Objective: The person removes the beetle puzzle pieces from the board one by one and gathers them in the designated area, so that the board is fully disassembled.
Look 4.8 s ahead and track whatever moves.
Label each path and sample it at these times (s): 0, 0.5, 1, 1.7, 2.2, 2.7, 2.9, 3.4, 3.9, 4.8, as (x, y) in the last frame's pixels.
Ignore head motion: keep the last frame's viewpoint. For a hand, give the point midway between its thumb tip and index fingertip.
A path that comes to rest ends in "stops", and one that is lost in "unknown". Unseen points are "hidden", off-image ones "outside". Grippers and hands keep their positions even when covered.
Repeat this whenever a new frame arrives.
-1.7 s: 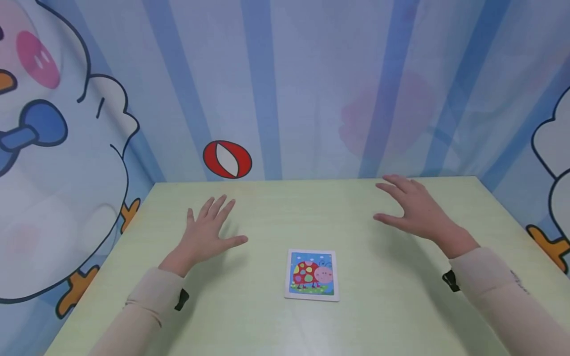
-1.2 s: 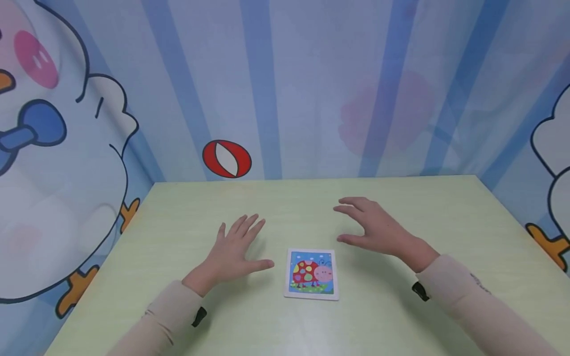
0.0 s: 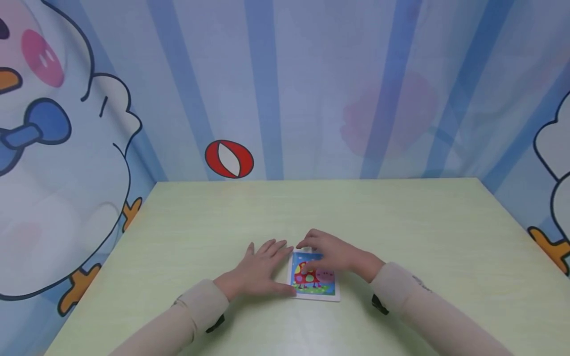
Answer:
right hand: (298, 253) (295, 254) (293, 256) (293, 256) (293, 255) (293, 255) (292, 255) (292, 254) (292, 254) (298, 237)

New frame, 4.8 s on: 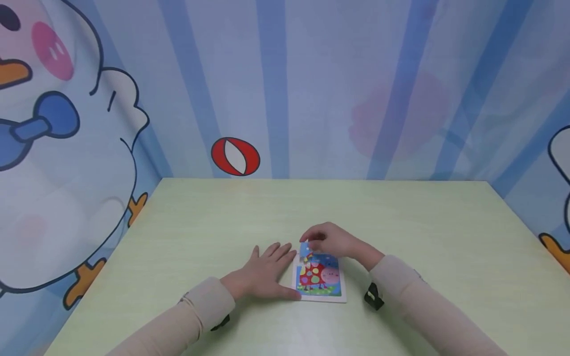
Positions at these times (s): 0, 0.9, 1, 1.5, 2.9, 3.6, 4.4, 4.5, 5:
blue corner puzzle piece with cloud and red-yellow tab: (306, 251) (332, 221) stops
right hand: (303, 237) (328, 211) (328, 211) (327, 209) (328, 209) (319, 217) (305, 253) (306, 255) (308, 257)

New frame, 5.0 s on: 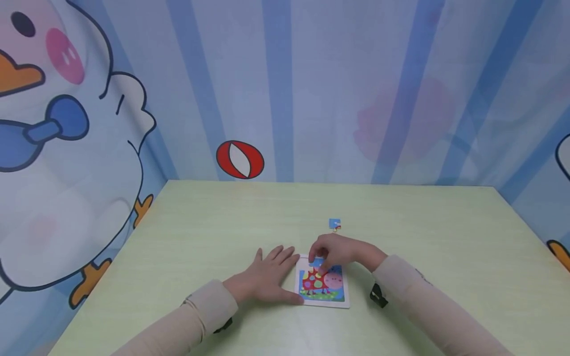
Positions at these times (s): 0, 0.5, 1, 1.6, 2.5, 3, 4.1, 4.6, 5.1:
blue edge puzzle piece with two side tabs: (318, 263) (318, 262) (318, 262) (318, 263) (330, 242) (350, 221) (353, 222) stops
right hand: (312, 261) (312, 261) (312, 259) (314, 259) (325, 234) (344, 214) (347, 215) (348, 216) (346, 211)

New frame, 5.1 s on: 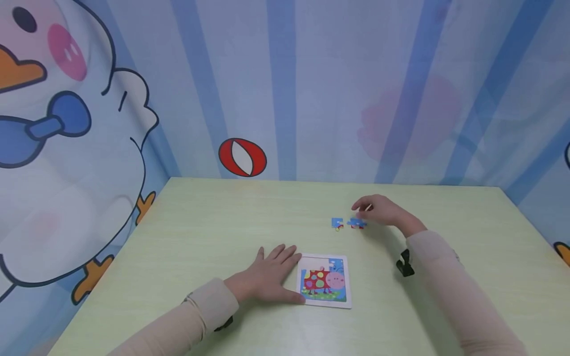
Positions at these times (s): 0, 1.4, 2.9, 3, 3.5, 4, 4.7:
right hand: (349, 210) (329, 254) (328, 267) (328, 266) (327, 258) (331, 255) (333, 254)

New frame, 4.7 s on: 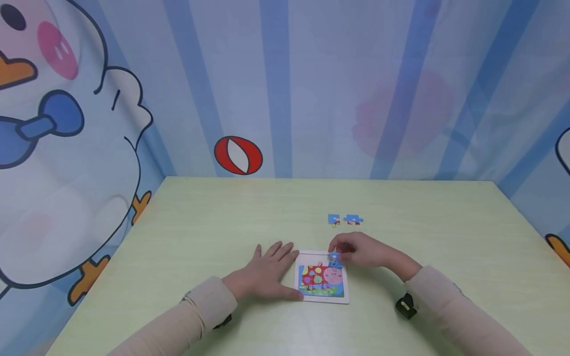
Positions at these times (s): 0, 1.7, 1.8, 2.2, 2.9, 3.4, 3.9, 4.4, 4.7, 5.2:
blue corner puzzle piece with beetle antennae: (335, 259) (364, 216) (366, 215) (368, 216) (372, 219) stops
right hand: (330, 250) (354, 210) (355, 208) (359, 208) (364, 210) (365, 212) (359, 206) (330, 215) (313, 236) (306, 260)

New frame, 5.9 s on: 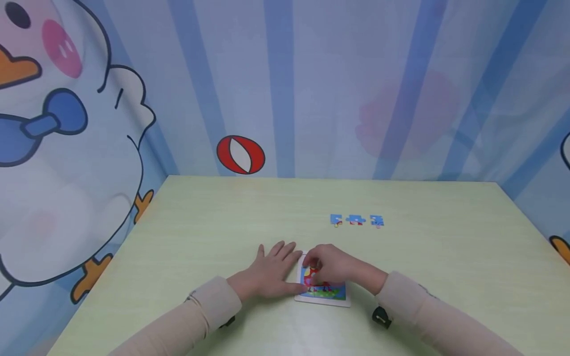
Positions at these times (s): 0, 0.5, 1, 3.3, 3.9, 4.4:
puzzle piece with red and yellow spotted shell: (308, 273) (308, 273) (308, 271) (338, 237) stops
right hand: (305, 268) (305, 268) (306, 263) (333, 225) stops

